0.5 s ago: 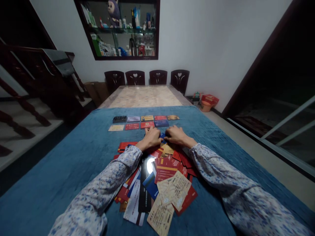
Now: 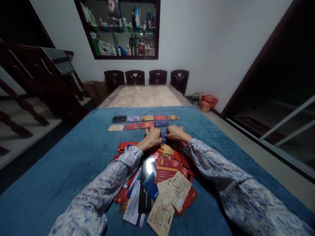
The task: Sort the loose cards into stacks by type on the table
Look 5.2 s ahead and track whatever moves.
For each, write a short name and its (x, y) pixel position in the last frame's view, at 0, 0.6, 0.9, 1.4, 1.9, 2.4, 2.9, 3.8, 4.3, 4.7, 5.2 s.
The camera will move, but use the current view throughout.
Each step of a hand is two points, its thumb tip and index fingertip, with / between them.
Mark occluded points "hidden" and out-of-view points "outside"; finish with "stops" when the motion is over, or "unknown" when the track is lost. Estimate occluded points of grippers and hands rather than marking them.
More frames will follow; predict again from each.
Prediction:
blue card: (164, 137) (167, 134) (169, 133) (169, 134) (168, 134) (167, 131) stops
left hand: (163, 139)/(161, 137) (168, 139)/(165, 134) (170, 139)/(166, 134) (165, 139)/(164, 136) (163, 133)/(164, 135) (158, 131)/(162, 131) (159, 130)/(162, 131) (158, 132)/(163, 129) (157, 133)/(160, 126) (157, 133)/(161, 125) (158, 136)/(161, 126)
right hand: (166, 136)/(167, 138) (171, 129)/(169, 129) (173, 129)/(171, 129) (174, 137)/(169, 132) (173, 132)/(169, 131) (172, 131)/(171, 132) (173, 133)/(171, 132) (173, 133)/(168, 126) (173, 134)/(169, 126) stops

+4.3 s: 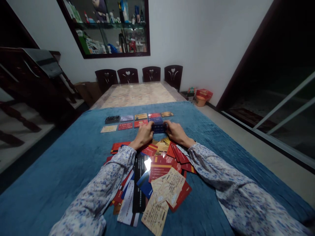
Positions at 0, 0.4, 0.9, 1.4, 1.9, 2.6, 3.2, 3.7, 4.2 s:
blue card: (159, 127) (159, 127) (159, 128) (158, 127) (156, 120) stops
left hand: (151, 132)/(154, 124) (151, 131)/(155, 123) (152, 134)/(155, 124) (152, 132)/(154, 124) (151, 126)/(151, 120) stops
right hand: (167, 131)/(163, 124) (166, 132)/(162, 123) (166, 132)/(162, 123) (166, 130)/(162, 122) (163, 125)/(158, 118) (160, 123)/(158, 118) (161, 123)/(160, 120) stops

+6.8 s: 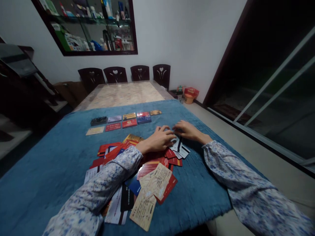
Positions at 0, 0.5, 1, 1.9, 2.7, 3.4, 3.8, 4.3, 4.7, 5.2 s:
silver card with black stripe: (176, 144) (176, 143) (172, 137) (168, 135) (165, 131) (165, 130) (165, 128) stops
left hand: (173, 144)/(176, 142) (174, 147)/(177, 147) (170, 143)/(170, 144) (164, 138)/(162, 139) (157, 131)/(160, 134) (155, 130)/(159, 128) (154, 131)/(158, 127) (154, 132)/(159, 126) (154, 132)/(159, 123) (154, 132)/(158, 123)
right hand: (174, 132)/(171, 132) (175, 134)/(171, 135) (175, 137)/(171, 136) (173, 137)/(170, 136) (173, 129)/(168, 129) (172, 129)/(169, 127) (172, 131)/(168, 125) (170, 131)/(166, 124) stops

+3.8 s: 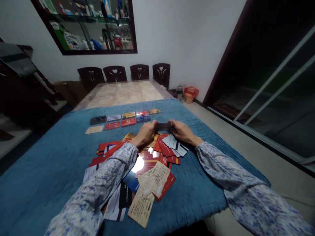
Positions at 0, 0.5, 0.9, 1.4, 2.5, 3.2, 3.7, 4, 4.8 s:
silver card with black stripe: (163, 127) (162, 126) (162, 125) (161, 125) (153, 127) (136, 129) (122, 126) (116, 123) (112, 118)
left hand: (153, 130)/(157, 126) (153, 131)/(158, 125) (153, 131)/(158, 122) (153, 131)/(157, 122) (147, 134)/(148, 127) (131, 137)/(133, 129) (119, 134)/(121, 127) (113, 131)/(116, 124) (109, 125)/(111, 121)
right hand: (171, 130)/(167, 124) (169, 130)/(165, 123) (168, 130)/(164, 122) (167, 130)/(164, 121) (160, 132)/(157, 126) (145, 133)/(143, 127) (133, 130)/(132, 125) (126, 127)/(126, 122) (121, 122)/(121, 118)

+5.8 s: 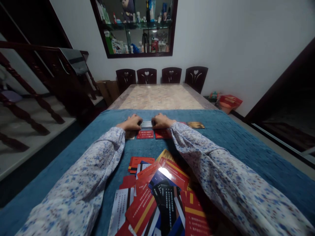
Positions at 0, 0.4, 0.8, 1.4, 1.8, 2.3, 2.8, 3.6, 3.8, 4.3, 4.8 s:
silver card with black stripe: (225, 177) (225, 177) (225, 177) (225, 177) (225, 177) (225, 177) (225, 177) (225, 177) (225, 177) (230, 175) (223, 168)
left hand: (140, 129)/(143, 123) (140, 129)/(143, 124) (139, 129)/(145, 122) (139, 125)/(145, 118) (144, 125)/(148, 120) (154, 132)/(160, 126) (168, 140)/(177, 134) (204, 156)/(207, 153) (215, 164)/(216, 161) (232, 184)/(224, 184) (224, 176)/(213, 171)
right hand: (153, 128)/(153, 126) (154, 128)/(153, 126) (154, 128)/(153, 126) (155, 125)/(153, 120) (160, 125)/(158, 122) (173, 129)/(170, 130) (189, 136)/(187, 136) (221, 153)/(215, 153) (227, 157)/(218, 156) (228, 165)/(218, 163) (227, 168)/(217, 162)

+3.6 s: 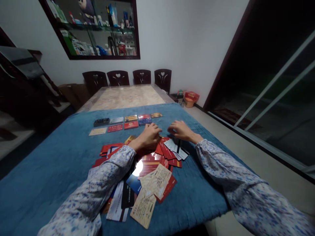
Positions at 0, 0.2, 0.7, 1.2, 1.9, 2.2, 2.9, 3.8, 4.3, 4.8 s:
silver card with black stripe: (172, 145) (172, 145) (174, 144) (170, 141) (169, 140) (167, 139) (165, 133) (164, 132) (162, 129) (161, 129)
left hand: (158, 136)/(162, 134) (164, 139)/(167, 137) (172, 147)/(170, 149) (169, 144)/(165, 144) (163, 145)/(162, 146) (162, 142)/(161, 145) (157, 134)/(161, 132) (156, 135)/(160, 130) (152, 133)/(158, 127) (154, 135)/(157, 125)
right hand: (170, 132)/(168, 133) (174, 134)/(170, 135) (174, 138)/(170, 139) (173, 140)/(168, 138) (172, 143)/(169, 140) (171, 141)/(169, 140) (172, 134)/(169, 132) (171, 134)/(167, 129) (169, 131)/(165, 126) (168, 134)/(164, 125)

